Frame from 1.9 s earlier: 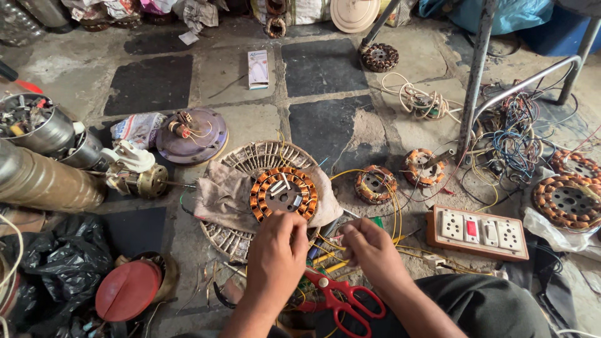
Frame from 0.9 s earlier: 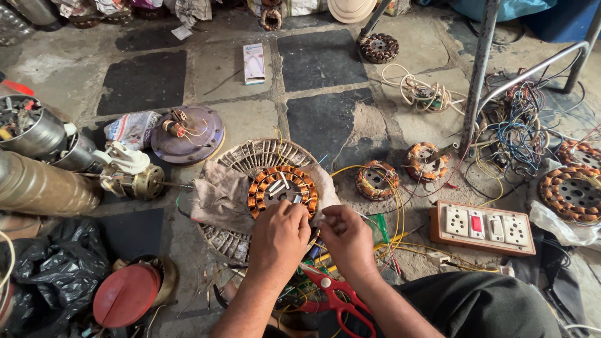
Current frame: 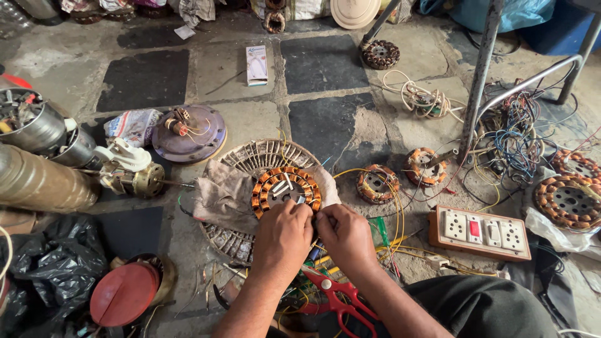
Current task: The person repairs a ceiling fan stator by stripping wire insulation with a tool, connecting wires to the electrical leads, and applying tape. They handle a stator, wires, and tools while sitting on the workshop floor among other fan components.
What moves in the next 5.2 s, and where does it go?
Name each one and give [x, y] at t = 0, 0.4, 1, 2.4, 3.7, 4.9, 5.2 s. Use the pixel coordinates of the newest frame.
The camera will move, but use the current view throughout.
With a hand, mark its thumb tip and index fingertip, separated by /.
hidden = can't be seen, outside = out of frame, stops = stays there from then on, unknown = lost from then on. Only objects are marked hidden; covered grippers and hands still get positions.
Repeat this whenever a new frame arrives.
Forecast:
red-handled scissors: [338, 300] [338, 300] [338, 300] [338, 300] [363, 256] [351, 251] [351, 251]
thin copper lead wire: [315, 215] [315, 201] [291, 203] [292, 204] [264, 196] [298, 211] [304, 213]
left hand: [310, 217]/[306, 217] [275, 188]/[273, 185] [258, 187]/[254, 186] [259, 189]/[255, 189] [260, 189]/[256, 188] [292, 214]/[287, 212] [302, 216]/[297, 215]
right hand: [321, 216]/[324, 214] [356, 215]/[354, 214] [321, 213]/[324, 219] [321, 212]/[328, 205] [373, 256]/[378, 230] [335, 294]/[338, 284] [337, 271]/[340, 264]

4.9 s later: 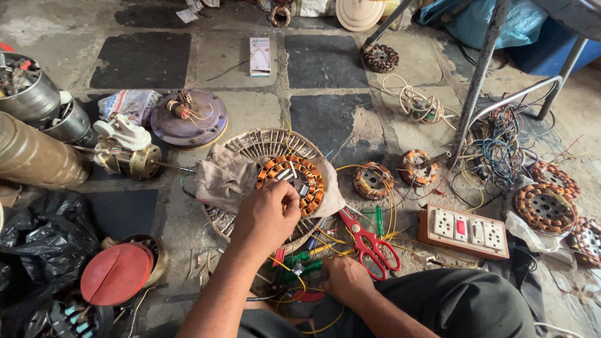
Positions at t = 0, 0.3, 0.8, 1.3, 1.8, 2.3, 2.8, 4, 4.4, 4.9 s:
small dark piece of sandpaper: hidden hidden [327, 206] [330, 201] [353, 210] [342, 206] [327, 206] stops
thin copper lead wire: [300, 200] [306, 202] [312, 201] [309, 201] [323, 202] [320, 201] [311, 202] stops
right hand: [325, 286]/[328, 276] [330, 262]/[332, 256] [325, 204]/[324, 207] [320, 204]/[322, 205] [356, 209]/[353, 206] [346, 209]/[344, 203] [319, 206]/[320, 202] [317, 204]/[320, 200] [320, 201]/[326, 191] [321, 203]/[322, 200]

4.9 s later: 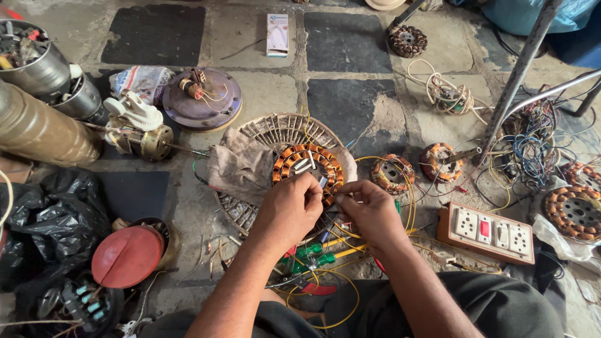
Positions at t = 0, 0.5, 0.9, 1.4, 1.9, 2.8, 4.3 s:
small dark piece of sandpaper: [347, 196] [351, 191] [363, 205] [342, 199] [344, 198] [345, 196] [347, 201]
right hand: [340, 197]/[340, 193] [349, 198]/[354, 184] [375, 204]/[367, 195] [345, 205]/[347, 201] [337, 202]/[342, 200] [351, 196]/[347, 190] [339, 203]/[343, 191]

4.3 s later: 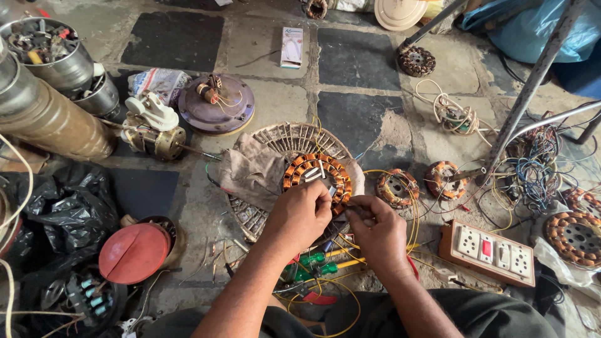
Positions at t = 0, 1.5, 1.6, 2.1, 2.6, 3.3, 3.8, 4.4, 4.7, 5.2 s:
small dark piece of sandpaper: [356, 210] [357, 208] [358, 208] [378, 207] [357, 203] hidden hidden hidden hidden hidden
left hand: [327, 204]/[324, 201] [328, 203]/[324, 201] [327, 204]/[324, 203] [328, 205]/[324, 203] [329, 204]/[326, 202] [340, 209]/[333, 208] [341, 206]/[337, 205] [340, 210]/[334, 211] [339, 210]/[337, 207] [340, 205]/[334, 205]
right hand: [349, 212]/[353, 200] [349, 213]/[351, 205] [349, 212]/[351, 203] [368, 213]/[371, 205] [349, 210]/[353, 197] [348, 220]/[353, 207] [346, 220]/[345, 214] [343, 216]/[346, 214] [346, 210]/[343, 215] [354, 215]/[357, 206]

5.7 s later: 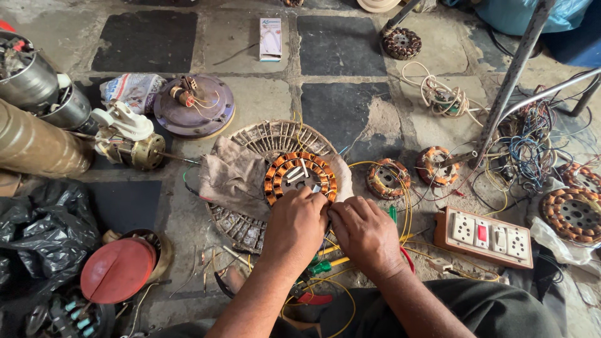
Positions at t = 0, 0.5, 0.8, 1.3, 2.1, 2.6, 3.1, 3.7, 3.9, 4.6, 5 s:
right hand: [333, 217]/[335, 207] [338, 206]/[337, 214] [339, 214]/[341, 204] [337, 211]/[338, 205] [332, 215]/[334, 207] [338, 210]/[342, 211] [333, 215]/[335, 207] [340, 210]/[342, 212] [334, 215]/[335, 205] [339, 214]/[342, 207] [338, 238]/[336, 207]

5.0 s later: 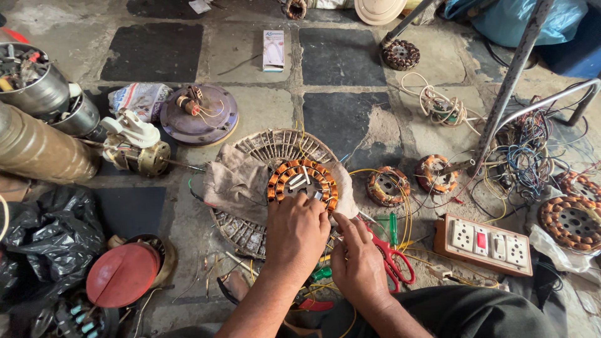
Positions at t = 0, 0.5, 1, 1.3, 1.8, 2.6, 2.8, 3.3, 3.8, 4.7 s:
copper-wound fan stator with white sleeves on top: [302, 189] [302, 189] [302, 189] [302, 189] [302, 189] [302, 189] [302, 189] [302, 193] [300, 194] [304, 204]
thin copper lead wire: [331, 213] [326, 212] [329, 208] [325, 211] [291, 204] [309, 227] [311, 230] hidden hidden hidden
left hand: [325, 211]/[317, 213] [324, 218]/[317, 212] [322, 211]/[322, 209] [322, 218]/[316, 216] [283, 201]/[276, 198] [289, 227]/[285, 225] [292, 227]/[288, 224] [264, 196]/[262, 187] [265, 196]/[257, 180] [349, 203]/[354, 199]
right hand: [340, 243]/[337, 213] [337, 235]/[331, 210] [334, 226]/[333, 212] [339, 228]/[331, 214] [353, 226]/[351, 213] [324, 235]/[326, 233] [323, 237]/[330, 232] [337, 234]/[336, 233] [336, 243]/[335, 210] [347, 211]/[345, 210]

